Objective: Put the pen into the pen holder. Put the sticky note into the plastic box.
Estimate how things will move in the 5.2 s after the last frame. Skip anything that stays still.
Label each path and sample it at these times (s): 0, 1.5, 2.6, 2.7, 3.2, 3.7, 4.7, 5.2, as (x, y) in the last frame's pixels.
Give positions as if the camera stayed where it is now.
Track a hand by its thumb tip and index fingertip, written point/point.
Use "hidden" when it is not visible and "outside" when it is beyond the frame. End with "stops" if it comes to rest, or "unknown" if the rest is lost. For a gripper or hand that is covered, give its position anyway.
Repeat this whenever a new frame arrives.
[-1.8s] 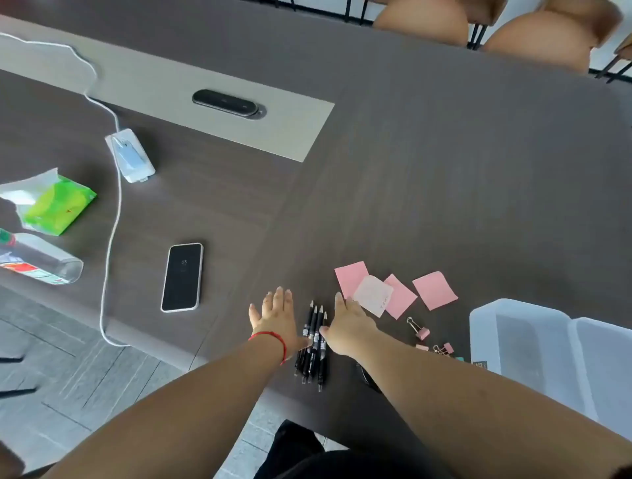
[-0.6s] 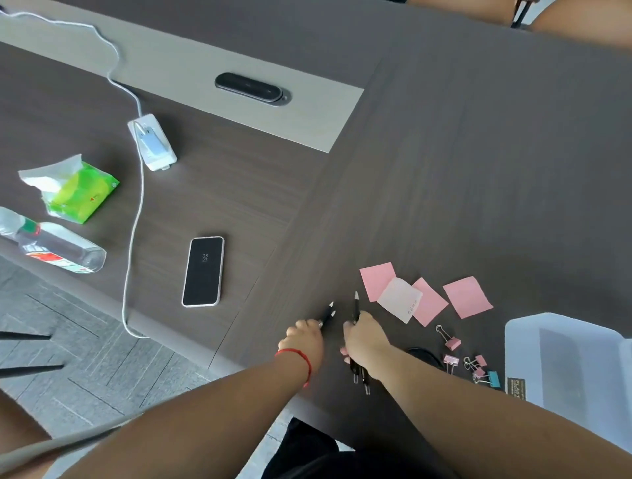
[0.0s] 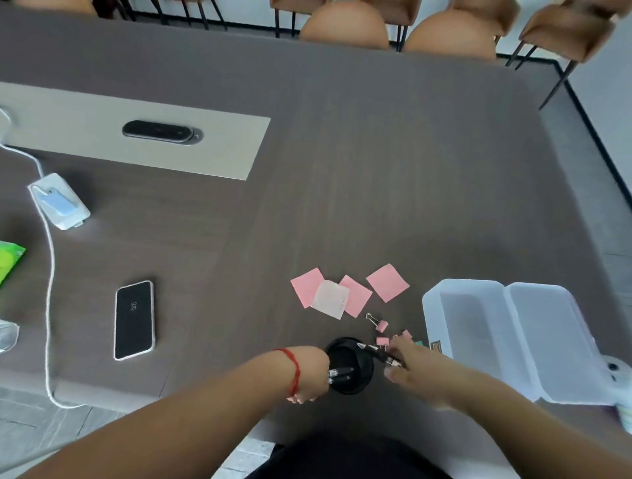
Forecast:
bunch of black pens: (380, 355) (364, 368) stops
pink sticky note: (307, 286) (307, 286) (318, 276) (318, 278) (324, 263) hidden hidden hidden
pale pink sticky note: (330, 298) (330, 298) (315, 293) (313, 293) (322, 279) hidden hidden hidden
pink sticky note: (354, 295) (354, 295) (344, 298) (349, 293) (379, 284) (398, 252) (446, 314) (451, 315)
left hand: (319, 385)/(317, 386) (337, 339)/(309, 351) (306, 293)/(303, 287) (303, 293)/(304, 291) (319, 274)/(316, 276) (390, 265)/(392, 255) (441, 284)/(447, 288) (392, 356)/(397, 324)
right hand: (387, 366)/(387, 359) (379, 335)/(379, 311) (363, 301)/(364, 301) (364, 292)/(367, 297) (394, 289)/(405, 285) (403, 260)/(399, 267) (462, 322)/(458, 314) (460, 320)/(452, 303)

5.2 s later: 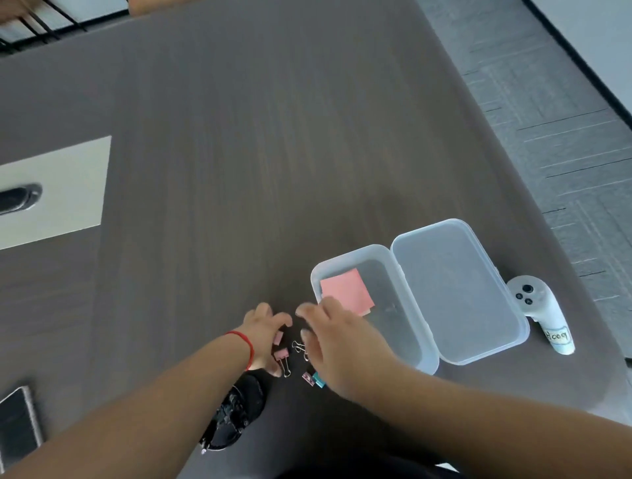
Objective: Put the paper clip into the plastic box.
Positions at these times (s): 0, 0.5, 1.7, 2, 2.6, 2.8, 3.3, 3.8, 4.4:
bunch of mostly pink binder clips: (281, 350) (307, 342) (279, 353) (278, 355) (280, 343) (281, 339) (395, 348) (388, 345) (381, 343)
bunch of pink and teal binder clips: (313, 377) (322, 348) (297, 359) (318, 356) (363, 347) (371, 357) (385, 372) stops
left hand: (282, 375)/(289, 331) (289, 370)/(318, 329) (278, 358)/(280, 343) (263, 351)/(275, 345) (268, 351)/(279, 340) (275, 345)/(277, 338) (389, 354)/(392, 345) (395, 347)/(391, 328) (338, 300)/(329, 305)
right hand: (305, 331)/(301, 308) (317, 383)/(310, 343) (307, 373)/(305, 351) (290, 372)/(289, 359) (369, 354)/(374, 339) (377, 351)/(377, 331) (426, 342)/(413, 334) (429, 362)/(413, 348) (461, 288)/(491, 260)

